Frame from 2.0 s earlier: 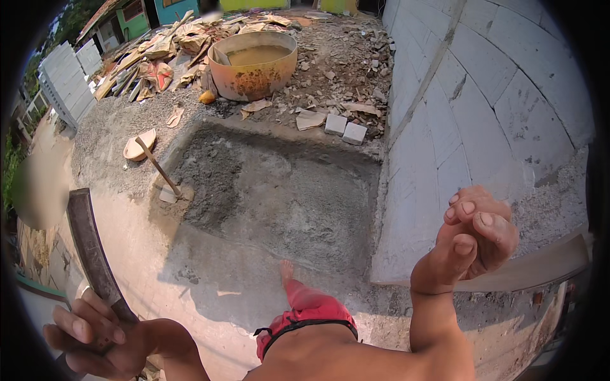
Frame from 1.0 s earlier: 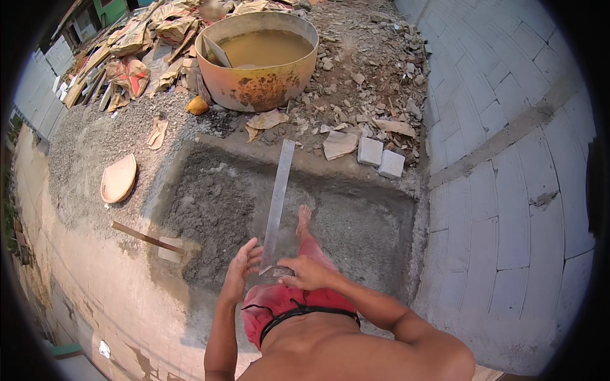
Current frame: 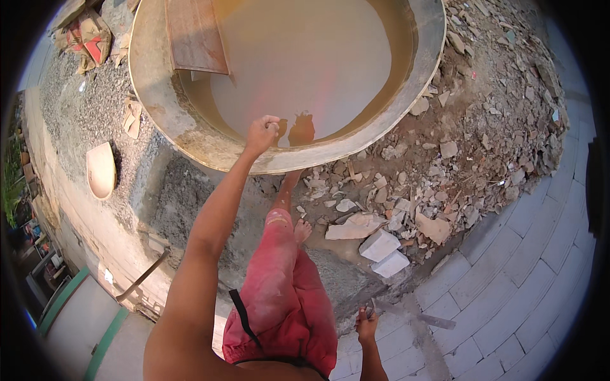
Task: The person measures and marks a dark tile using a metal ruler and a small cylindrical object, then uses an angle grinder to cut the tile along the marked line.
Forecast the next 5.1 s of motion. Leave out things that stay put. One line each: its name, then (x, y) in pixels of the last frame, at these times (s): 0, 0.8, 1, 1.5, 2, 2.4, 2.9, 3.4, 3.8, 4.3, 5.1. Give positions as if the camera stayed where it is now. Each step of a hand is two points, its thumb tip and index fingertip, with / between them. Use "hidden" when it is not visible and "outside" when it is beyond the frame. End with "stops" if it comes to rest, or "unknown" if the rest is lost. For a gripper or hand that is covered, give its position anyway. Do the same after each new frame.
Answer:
metal L-shaped try square ruler: (412, 315) (373, 315) (369, 316) (378, 311) (378, 312) (383, 310) (400, 315) (426, 322) (490, 252) (568, 168) hidden
dark grey tile with brown back: hidden hidden hidden hidden hidden hidden (295, 104) (325, 28) outside outside hidden
left hand: (275, 122)/(277, 118) (283, 98)/(280, 96) (286, 84)/(283, 81) (297, 79)/(292, 75) (283, 81)/(279, 80) (289, 80)/(288, 78) (281, 99)/(278, 96) (309, 16)/(307, 11) outside outside unknown
right hand: (361, 308)/(360, 310) (323, 311)/(321, 313) (318, 311)/(316, 313) (323, 305)/(320, 306) (325, 304)/(322, 306) (329, 304)/(327, 307) (348, 307)/(344, 308) (386, 308)/(378, 310) (468, 242)/(464, 243) (551, 144)/(550, 142) (547, 37)/(545, 37)

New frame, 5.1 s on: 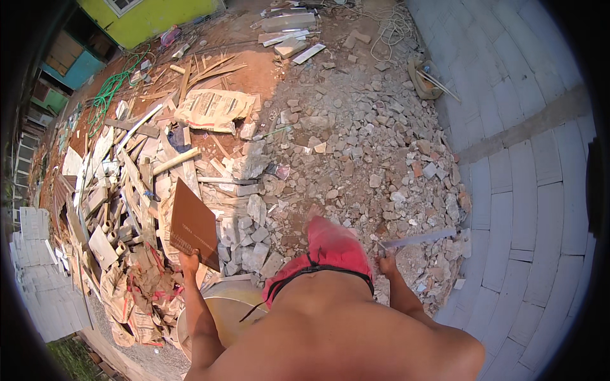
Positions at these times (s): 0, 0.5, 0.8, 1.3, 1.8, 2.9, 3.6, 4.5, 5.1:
metal L-shaped try square ruler: (417, 238) (435, 132) (411, 102) (419, 40) outside outside (301, 11) (301, 22) (309, 34)
dark grey tile with brown back: (194, 227) (235, 223) (237, 113) (280, 44) (316, 55) (296, 12) (297, 27) (300, 18) (300, 18)
left hand: (197, 248)/(193, 243) (245, 231)/(243, 232) (245, 116)/(242, 119) (278, 51)/(274, 52) (310, 59)/(307, 64) (294, 15)/(294, 13) (296, 35)/(292, 28) (295, 25)/(297, 26) (295, 34)/(297, 36)
right hand: (376, 255)/(376, 251) (389, 129)/(391, 130) (385, 102)/(385, 103) (397, 45)/(397, 46) (374, 4)/(375, 6) (305, 5)/(305, 5) (311, 17)/(310, 17) (324, 24)/(324, 25) (327, 25)/(325, 25)

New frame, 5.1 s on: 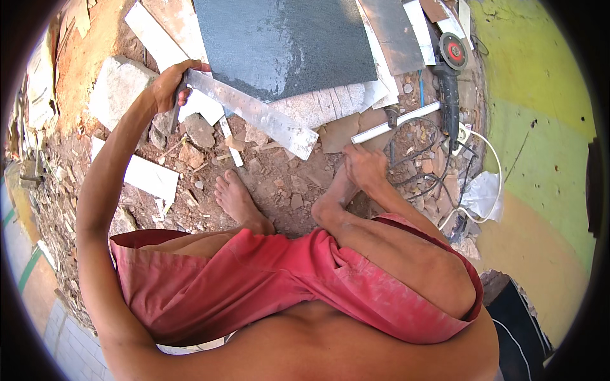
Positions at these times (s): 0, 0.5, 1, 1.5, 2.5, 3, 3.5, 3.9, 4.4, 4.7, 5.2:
metal L-shaped try square ruler: (248, 108) (246, 140) (249, 135) (250, 124) (237, 75) (214, 41) (195, 47) stops
dark grey tile with brown back: (284, 40) (284, 40) (284, 40) (283, 34) (308, 72) stops
thin metal marking nail: hidden hidden hidden hidden hidden (377, 27) (268, 12) (263, 12) (265, 12) outside (300, 10)
left hand: (196, 64)/(205, 71) (208, 72)/(208, 86) (204, 71)/(209, 81) (205, 68)/(208, 79) (168, 78)/(175, 85) (154, 67)/(157, 77) (152, 64)/(152, 70) (151, 76)/(145, 70) (225, 27)/(221, 40) (218, 30)/(212, 43) (213, 34)/(212, 43)
right hand: (348, 157)/(346, 151) (355, 154)/(354, 153) (370, 118)/(369, 114) (358, 31)/(362, 33) (387, 71)/(383, 78) (365, 29)/(362, 33) (258, 18)/(262, 15) (253, 18)/(259, 15) (256, 17)/(261, 13) (284, 5)/outside (284, 16)/(286, 8)

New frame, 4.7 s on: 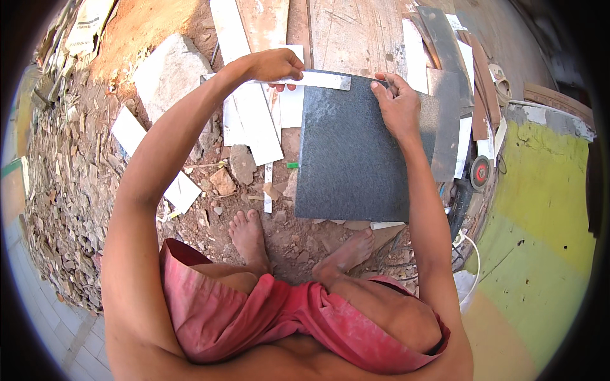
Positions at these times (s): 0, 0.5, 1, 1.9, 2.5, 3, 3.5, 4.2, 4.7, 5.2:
thin metal marking nail: (389, 86) (384, 98) (380, 100) (377, 101) (377, 100) (377, 100) (376, 100) (375, 99) (363, 89) (352, 90)
right hand: (374, 87)/(378, 80) (370, 97)/(373, 87) (366, 99)/(370, 89) (364, 103)/(369, 91) (365, 103)/(368, 92) (364, 103)/(369, 92) (365, 103)/(368, 92) (364, 103)/(369, 91) (364, 94)/(365, 89) (356, 92)/(357, 91)

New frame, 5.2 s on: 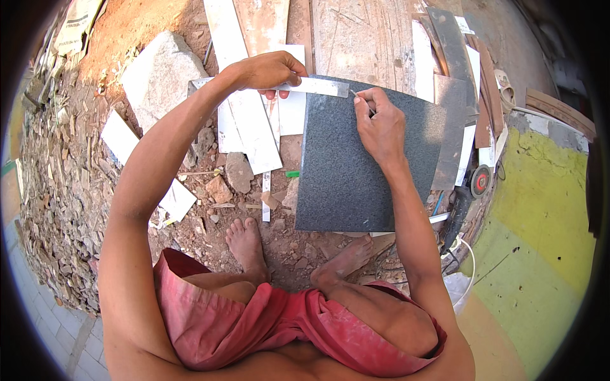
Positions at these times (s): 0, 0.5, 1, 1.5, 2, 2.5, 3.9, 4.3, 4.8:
thin metal marking nail: (357, 96) (356, 96) (354, 101) (353, 102) (351, 101) (351, 94) (346, 88) (343, 99) (345, 94)
left hand: (295, 80)/(300, 89) (293, 82)/(301, 89) (291, 82)/(301, 86) (290, 82)/(302, 87) (323, 86)/(303, 87) (331, 89)/(305, 90) stops
right hand: (361, 100)/(362, 97) (357, 100)/(355, 91) (351, 104)/(347, 93) (350, 105)/(346, 94) (351, 105)/(345, 94) (354, 100)/(355, 92) (345, 95)/(349, 93) (341, 101)/(346, 99) (343, 96)/(348, 94)

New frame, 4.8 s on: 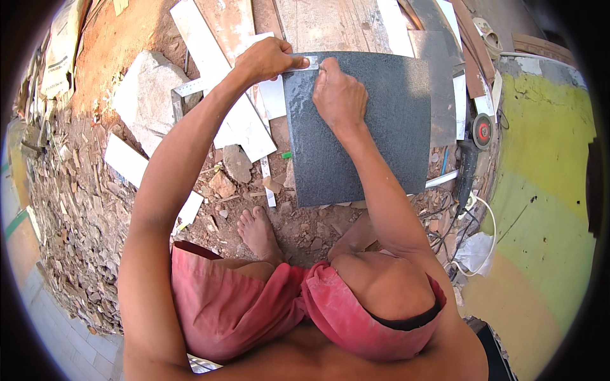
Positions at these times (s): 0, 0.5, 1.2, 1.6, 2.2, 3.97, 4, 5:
metal L-shaped try square ruler: (242, 72) (244, 73) (241, 73) (244, 76) (226, 41) (219, 60) stops
thin metal marking nail: (321, 68) (321, 63) (319, 62) (322, 74) (447, 112) hidden hidden hidden
left hand: (309, 64)/(284, 71) (309, 63)/(283, 70) (307, 65)/(282, 69) (311, 65)/(285, 71) (259, 36)/(242, 29) (291, 55)/(281, 47) (291, 55)/(282, 46) (317, 79)/(317, 59)
right hand: (320, 69)/(324, 67) (319, 73)/(325, 69) (318, 71)/(324, 67) (316, 68)/(323, 61) (447, 115)/(439, 112) (336, 58)/(346, 46) (336, 59)/(345, 47) (337, 77)/(339, 48)

